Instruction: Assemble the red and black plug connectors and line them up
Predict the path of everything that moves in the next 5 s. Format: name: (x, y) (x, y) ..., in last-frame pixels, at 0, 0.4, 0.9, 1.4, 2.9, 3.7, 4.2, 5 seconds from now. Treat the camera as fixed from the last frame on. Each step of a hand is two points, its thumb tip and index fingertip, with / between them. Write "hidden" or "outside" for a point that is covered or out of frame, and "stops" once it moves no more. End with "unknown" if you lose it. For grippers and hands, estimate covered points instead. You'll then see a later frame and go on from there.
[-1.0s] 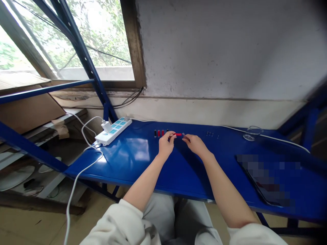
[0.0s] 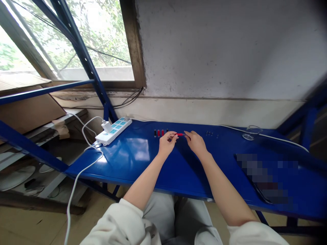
red plug sleeve: (180, 135) (180, 136) (175, 134) (173, 133) (173, 133) (176, 135) stops
metal plug pin: hidden hidden hidden (173, 130) (173, 130) hidden hidden (184, 134)
left hand: (177, 136)/(177, 134) (178, 136)/(177, 135) (158, 129)/(162, 132) (176, 138)/(175, 142) (175, 140)/(174, 143) (175, 137)/(174, 126) (176, 135)/(178, 134) (175, 134)/(176, 136)
right hand: (187, 136)/(184, 132) (180, 138)/(180, 134) (174, 136)/(174, 136) (175, 139)/(177, 136) (182, 144)/(183, 145) (181, 144)/(182, 145) (184, 138)/(184, 142) (185, 132)/(184, 140)

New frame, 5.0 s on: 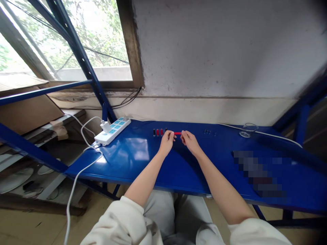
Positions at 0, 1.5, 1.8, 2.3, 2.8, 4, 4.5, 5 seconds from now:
red plug sleeve: (177, 133) (178, 137) (183, 131) (186, 128) stops
black plug sleeve: (166, 131) (166, 131) (166, 131) (166, 131) (166, 131) (166, 131) (170, 133) (174, 135)
metal plug pin: (182, 133) hidden hidden hidden hidden (191, 126) stops
left hand: (174, 132)/(175, 135) (176, 134)/(177, 135) (173, 134)/(175, 135) (178, 139)/(179, 141) (178, 139)/(180, 142) (174, 139)/(175, 135) (170, 136)/(166, 125) (172, 135)/(174, 133)
right hand: (183, 131)/(183, 139) (175, 139)/(178, 141) (181, 133)/(183, 135) (186, 130)/(186, 129) (187, 129)/(188, 128) (190, 131)/(189, 131) (186, 139)/(186, 138) (184, 133)/(184, 138)

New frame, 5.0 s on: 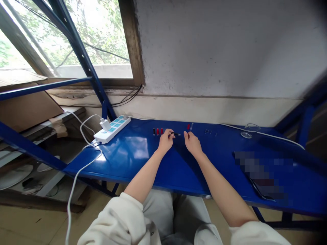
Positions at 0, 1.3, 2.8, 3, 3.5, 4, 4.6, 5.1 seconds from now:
black plug sleeve: (174, 134) (169, 130) (190, 129) stops
metal plug pin: (179, 135) (178, 129) hidden hidden (191, 128) stops
left hand: (173, 135)/(174, 132) (165, 128)/(168, 134) (176, 139)/(178, 141) (177, 140)/(178, 141) (177, 141)/(179, 142) (178, 141)/(179, 142) (168, 136)/(164, 125) (163, 133)/(164, 129)
right hand: (184, 133)/(184, 138) (184, 132)/(183, 131) (190, 132)/(190, 133) (188, 131)/(189, 133) (187, 131)/(189, 133) (188, 131)/(191, 131) (188, 131)/(192, 131) (191, 131)/(193, 135)

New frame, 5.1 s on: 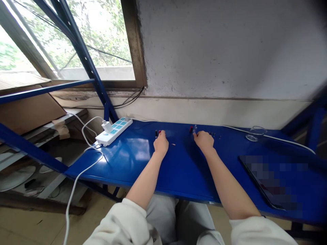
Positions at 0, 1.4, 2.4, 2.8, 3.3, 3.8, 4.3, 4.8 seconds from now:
red plug sleeve: hidden (178, 137) (183, 137) (193, 134) (192, 133) stops
red plug sleeve: (159, 132) (159, 132) (159, 132) (159, 132) (159, 132) (159, 132) (159, 132) (168, 134)
metal plug pin: hidden (176, 133) hidden hidden hidden (196, 133) stops
left hand: (166, 136)/(167, 131) (175, 133)/(175, 135) (175, 135)/(177, 135) (179, 141)/(181, 140) (179, 141)/(181, 141) (179, 141)/(181, 140) (168, 138)/(166, 129) (162, 137)/(160, 128)
right hand: (194, 134)/(196, 138) (181, 136)/(181, 135) (181, 139)/(183, 141) (193, 136)/(193, 138) (191, 135)/(192, 136) (192, 135)/(195, 136) (193, 136)/(197, 137) (185, 139)/(188, 143)

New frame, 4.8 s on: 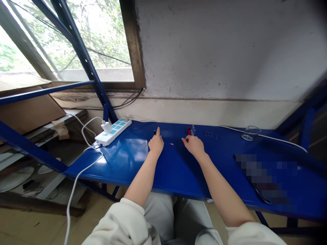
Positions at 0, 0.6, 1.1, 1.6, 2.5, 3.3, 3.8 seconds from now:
red plug sleeve: (166, 135) (177, 136) (176, 136) (169, 134) (172, 136) (188, 135) (188, 134)
metal plug pin: hidden hidden hidden (176, 136) (194, 136) stops
left hand: (161, 137)/(158, 128) (174, 136)/(175, 134) (172, 134)/(174, 133) (174, 134)/(174, 134) (176, 136)/(175, 138) (190, 138)/(189, 137) (190, 137)/(187, 137)
right hand: (183, 139)/(185, 143) (180, 133)/(181, 141) (179, 134)/(178, 137) (178, 137)/(178, 138) (194, 138)/(194, 138) stops

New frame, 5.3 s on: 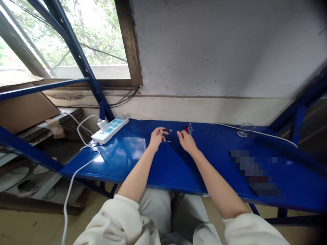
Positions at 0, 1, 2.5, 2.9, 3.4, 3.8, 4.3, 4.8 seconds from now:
black plug sleeve: (166, 130) (171, 132) (167, 131) (165, 130) (164, 131) (165, 131) (183, 135) (184, 136)
metal plug pin: (171, 131) (175, 133) (173, 133) (173, 133) (172, 133) (176, 137) (190, 136) (191, 136)
left hand: (162, 129)/(165, 129) (170, 131)/(171, 132) (166, 129)/(167, 131) (164, 128)/(165, 132) (163, 127)/(165, 131) (168, 131)/(168, 131) (186, 137)/(185, 138) (187, 138)/(183, 136)
right hand: (178, 132)/(179, 137) (176, 133)/(176, 137) (174, 134)/(173, 134) (174, 134)/(173, 134) (174, 135)/(172, 133) (180, 140)/(180, 140) (190, 138)/(192, 139) (190, 138)/(192, 139)

